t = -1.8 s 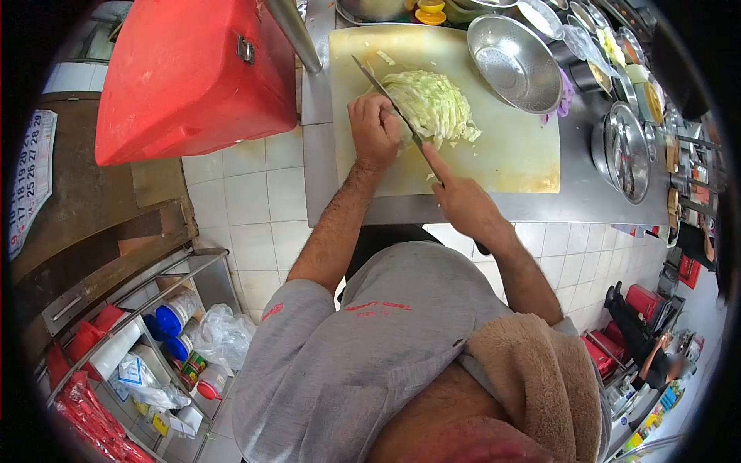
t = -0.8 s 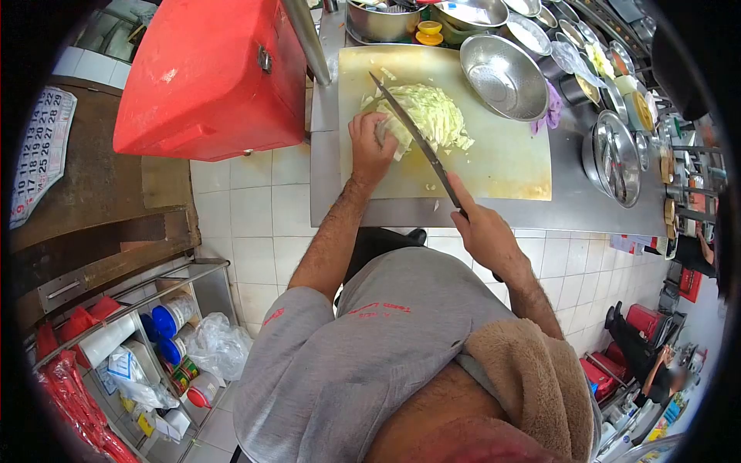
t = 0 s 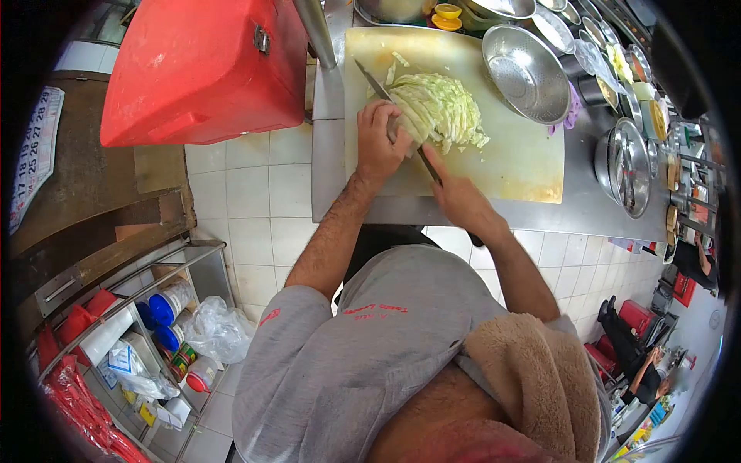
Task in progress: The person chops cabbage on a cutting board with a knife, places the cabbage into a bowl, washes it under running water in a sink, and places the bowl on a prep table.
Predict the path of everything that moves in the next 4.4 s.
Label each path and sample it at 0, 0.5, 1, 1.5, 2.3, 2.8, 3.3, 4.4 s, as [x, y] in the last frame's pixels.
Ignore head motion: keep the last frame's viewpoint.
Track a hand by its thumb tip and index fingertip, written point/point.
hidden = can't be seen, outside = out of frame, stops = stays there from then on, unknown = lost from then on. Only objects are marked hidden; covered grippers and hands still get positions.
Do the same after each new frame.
black-handled chef's knife: [418, 147] [423, 163] [433, 164] [424, 170] [422, 169] [422, 179] [428, 182] [421, 184]
left hand: [401, 131]/[396, 113] [406, 134]/[388, 112] [389, 127]/[378, 113] [389, 125]/[387, 117] [383, 121]/[382, 115] [384, 127]/[379, 117] [381, 130]/[377, 121] [381, 133]/[376, 120]
right hand: [436, 186]/[429, 145] [434, 192]/[433, 150] [448, 203]/[446, 165] [440, 219]/[441, 180] [433, 202]/[434, 164] [436, 228]/[436, 186] [447, 233]/[446, 189] [439, 233]/[438, 190]

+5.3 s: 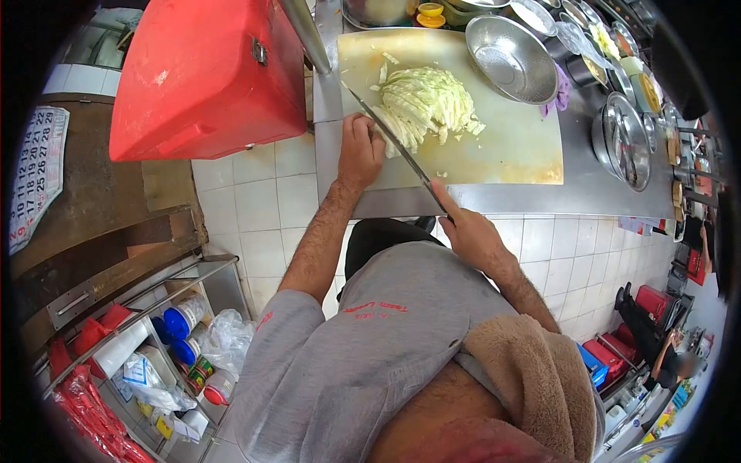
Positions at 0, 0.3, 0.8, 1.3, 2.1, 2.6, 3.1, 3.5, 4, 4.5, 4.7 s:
black-handled chef's knife: [419, 172] [416, 170] [406, 161] [508, 131] [522, 118] [522, 118] [522, 118] [522, 118] [516, 119] [489, 146] [492, 143]
shredded cabbage: [421, 105] [422, 105] [425, 104] [429, 105] [435, 101] [430, 101] [481, 60] [520, 61] stops
left hand: [375, 134]/[371, 122] [377, 133]/[373, 121] [380, 135]/[375, 121] [383, 133]/[377, 123] [453, 131]/[387, 84] [437, 125]/[409, 80] [479, 86]/[463, 37] [525, 84]/[514, 44] [442, 47]/[428, 30] [461, 159]/[446, 106] [449, 172]/[427, 107]
right hand: [445, 223]/[438, 180] [442, 217]/[432, 175] [422, 195]/[412, 157] [517, 175]/[517, 141] [430, 76]/[433, 59] [424, 89]/[427, 70] [485, 45]/[483, 30] [521, 47]/[523, 37] [538, 160]/[539, 135] [505, 202]/[505, 165] [503, 202]/[507, 166]

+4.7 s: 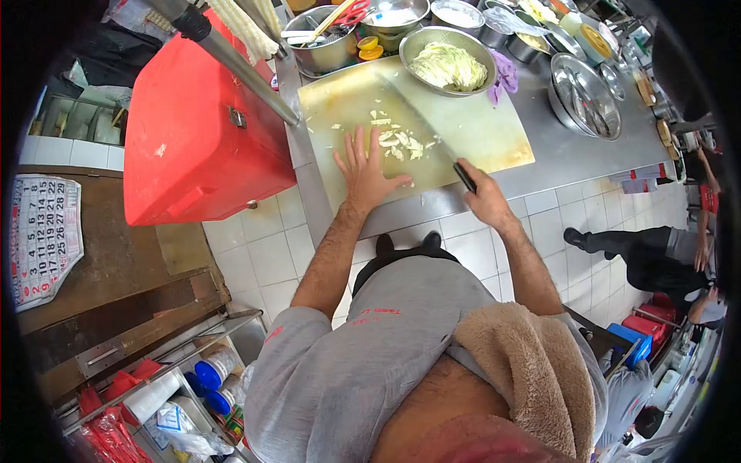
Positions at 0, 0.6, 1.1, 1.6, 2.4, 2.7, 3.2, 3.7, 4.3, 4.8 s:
black-handled chef's knife: [441, 142] [479, 175] [438, 183] [449, 140] [521, 114] [543, 175] [478, 183] [432, 151] [425, 126] [442, 107]
left hand: [412, 181]/[375, 129] [391, 105]/[389, 94] [408, 130]/[396, 122] [434, 72]/[425, 65] [469, 78]/[487, 70] [452, 55]/[448, 37] [346, 89]/[342, 81] [342, 136]/[340, 120] [313, 124]/[312, 112] [340, 129]/[347, 119]
right hand: [469, 193]/[462, 158] [501, 234]/[499, 204] [456, 226]/[453, 202] [466, 184]/[464, 153] [544, 159]/[536, 128] [554, 229]/[560, 198] [507, 240]/[506, 211] [466, 183]/[453, 156] [462, 160]/[443, 134] [476, 147]/[461, 121]

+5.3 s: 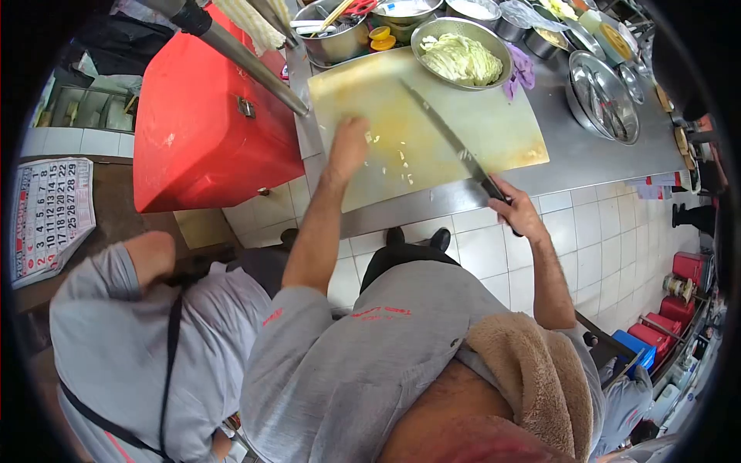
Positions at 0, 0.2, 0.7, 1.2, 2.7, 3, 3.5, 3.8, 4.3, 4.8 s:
black-handled chef's knife: [465, 156] [464, 170] [487, 195] [410, 190] [425, 185] [464, 161] [449, 203] [428, 213] [441, 218] [528, 230]
small cabbage scraps: [380, 144] [390, 151] [391, 150] [373, 163] [380, 157] [427, 125] [424, 171] [396, 177] [406, 178] [516, 179]
left hand: [357, 132]/[363, 122] [371, 148]/[377, 137] [404, 168]/[371, 136] [374, 177]/[364, 159] [359, 160]/[358, 147] [325, 125]/[323, 114] [369, 182]/[370, 175] [377, 176]/[378, 172] [403, 172]/[412, 158] [515, 131]/[507, 113]
right hand: [491, 202]/[489, 173] [496, 218]/[493, 193] [494, 246]/[497, 227] [439, 230]/[436, 209] [464, 207]/[451, 195] [496, 195]/[485, 177] [481, 247]/[477, 224] [458, 251]/[453, 231] [470, 248]/[461, 229] [539, 275]/[533, 258]

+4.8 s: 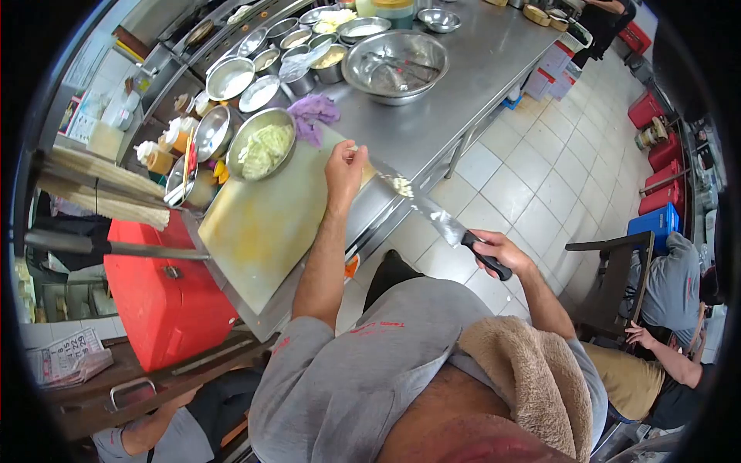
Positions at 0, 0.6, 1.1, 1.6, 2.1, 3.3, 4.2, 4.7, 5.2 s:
black-handled chef's knife: [438, 216] [513, 115] [443, 46] [456, 60] [538, 111] [286, 158] [194, 295] hidden hidden
shredded cabbage: [265, 150] [265, 150] [265, 150] [265, 150] [265, 150] [211, 258] [235, 453] [178, 438] [137, 408]
small perforated steel bowl: [262, 145] [262, 145] [262, 145] [262, 145] [262, 145] [207, 258] [232, 455] [176, 438] [135, 408]
large steel strainer holding tongs: [396, 63] [397, 47] [369, 15] [401, 35] [405, 46] [392, 59] hidden hidden hidden
small cabbage scraps: [402, 185] [495, 92] hidden hidden hidden hidden hidden hidden hidden
left hand: [366, 150]/[353, 142] [371, 78]/[365, 78] [332, 58]/[322, 59] [366, 69]/[359, 67] [373, 77]/[365, 73] [243, 293]/[246, 288] [266, 454]/[266, 451] [204, 441]/[204, 439] [156, 419]/[157, 419]
right hand: [475, 245]/[463, 235] [535, 164]/[529, 155] [461, 88]/[446, 65] [481, 105]/[458, 88] [572, 156]/[556, 135] [349, 149]/[330, 147] [193, 384]/[184, 386] [139, 390]/[133, 392] [116, 367]/[113, 365]

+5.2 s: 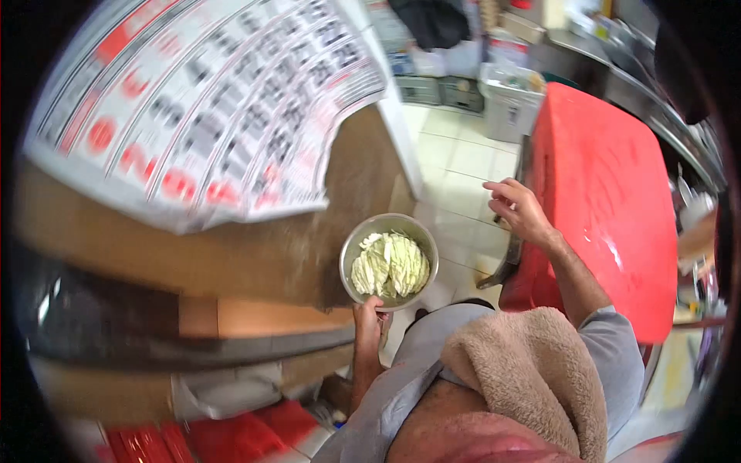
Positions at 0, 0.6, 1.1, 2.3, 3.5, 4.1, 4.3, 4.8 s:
shredded cabbage: [390, 265] [455, 99] [494, 54] [575, 30] [599, 35] stops
small perforated steel bowl: [389, 262] [454, 96] [494, 51] [575, 29] [599, 35] stops
white faucet handle: hidden hidden hidden [596, 4] [595, 21] stops
left hand: [378, 297]/[380, 300] [431, 121]/[432, 122] [475, 61]/[477, 62] [565, 34]/[565, 35] [596, 40]/[591, 40] [598, 43]/[598, 45] [596, 41]/[597, 42] [598, 30]/[592, 23]
right hand: [493, 204]/[486, 187] [563, 91]/[561, 80] [589, 73]/[590, 67] [605, 39]/[604, 38] [591, 21]/[591, 25] [592, 27]/[591, 28] [607, 35]/[607, 34] [605, 41]/[607, 44]

